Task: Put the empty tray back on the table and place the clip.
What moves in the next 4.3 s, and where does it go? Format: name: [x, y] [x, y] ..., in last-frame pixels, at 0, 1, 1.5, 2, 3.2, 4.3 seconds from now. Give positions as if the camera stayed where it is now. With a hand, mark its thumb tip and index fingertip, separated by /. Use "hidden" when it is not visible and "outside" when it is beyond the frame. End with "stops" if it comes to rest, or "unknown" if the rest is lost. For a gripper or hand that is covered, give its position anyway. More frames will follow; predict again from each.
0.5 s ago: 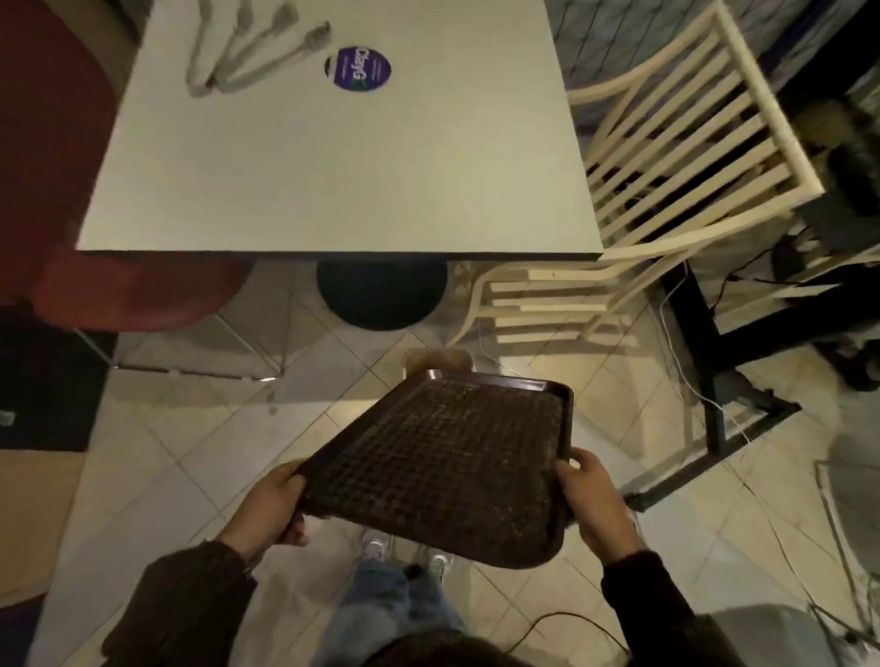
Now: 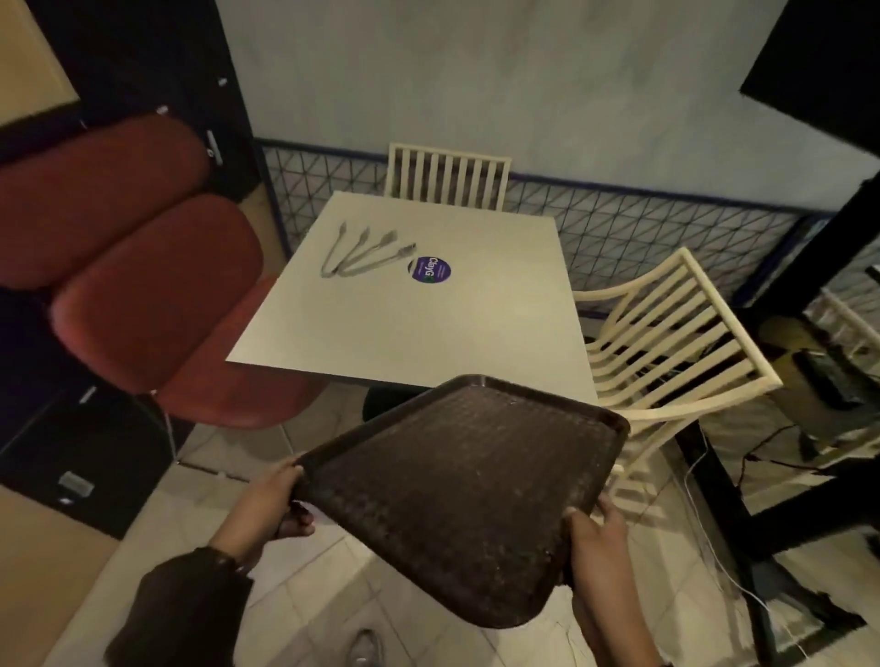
dark brown plastic tray: [474, 488] [402, 357] [425, 340] [460, 297] [475, 239] [473, 238]
left hand: [303, 469]/[319, 461] [309, 391]/[313, 364] [339, 376]/[321, 347] [388, 327]/[374, 306] [421, 258]/[410, 247] [315, 257]/[319, 253]
right hand: [568, 511]/[585, 485] [446, 412]/[459, 414] [505, 402]/[513, 392] [530, 347]/[539, 337] [537, 275]/[545, 272] [366, 262]/[367, 265]

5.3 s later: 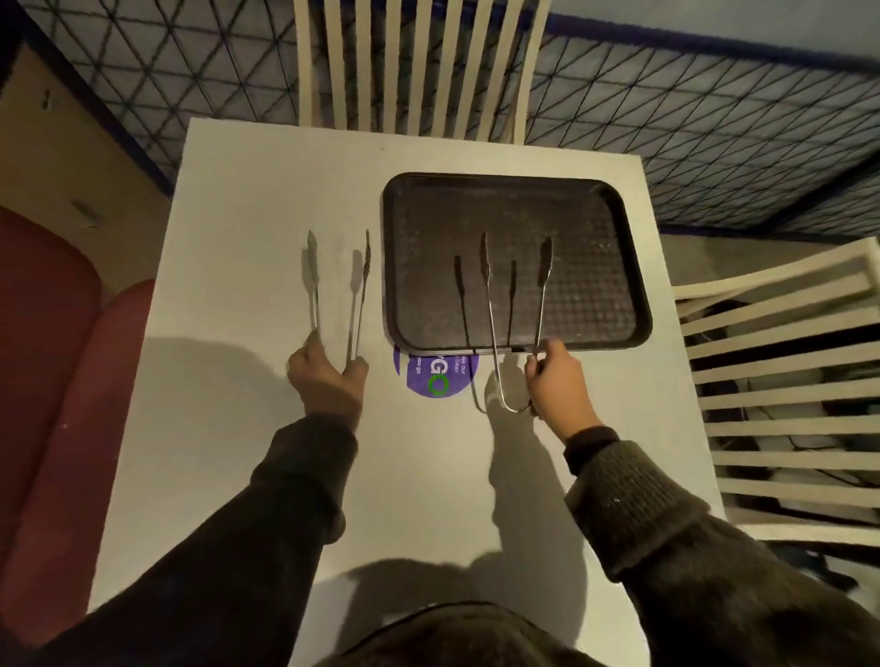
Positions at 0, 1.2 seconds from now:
metal tongs: [337, 305] [465, 251]
metal tongs: [516, 323] [571, 270]
left hand: [364, 354]/[321, 334] [487, 289]/[444, 266]
right hand: [531, 356]/[533, 356] [600, 293]/[598, 285]

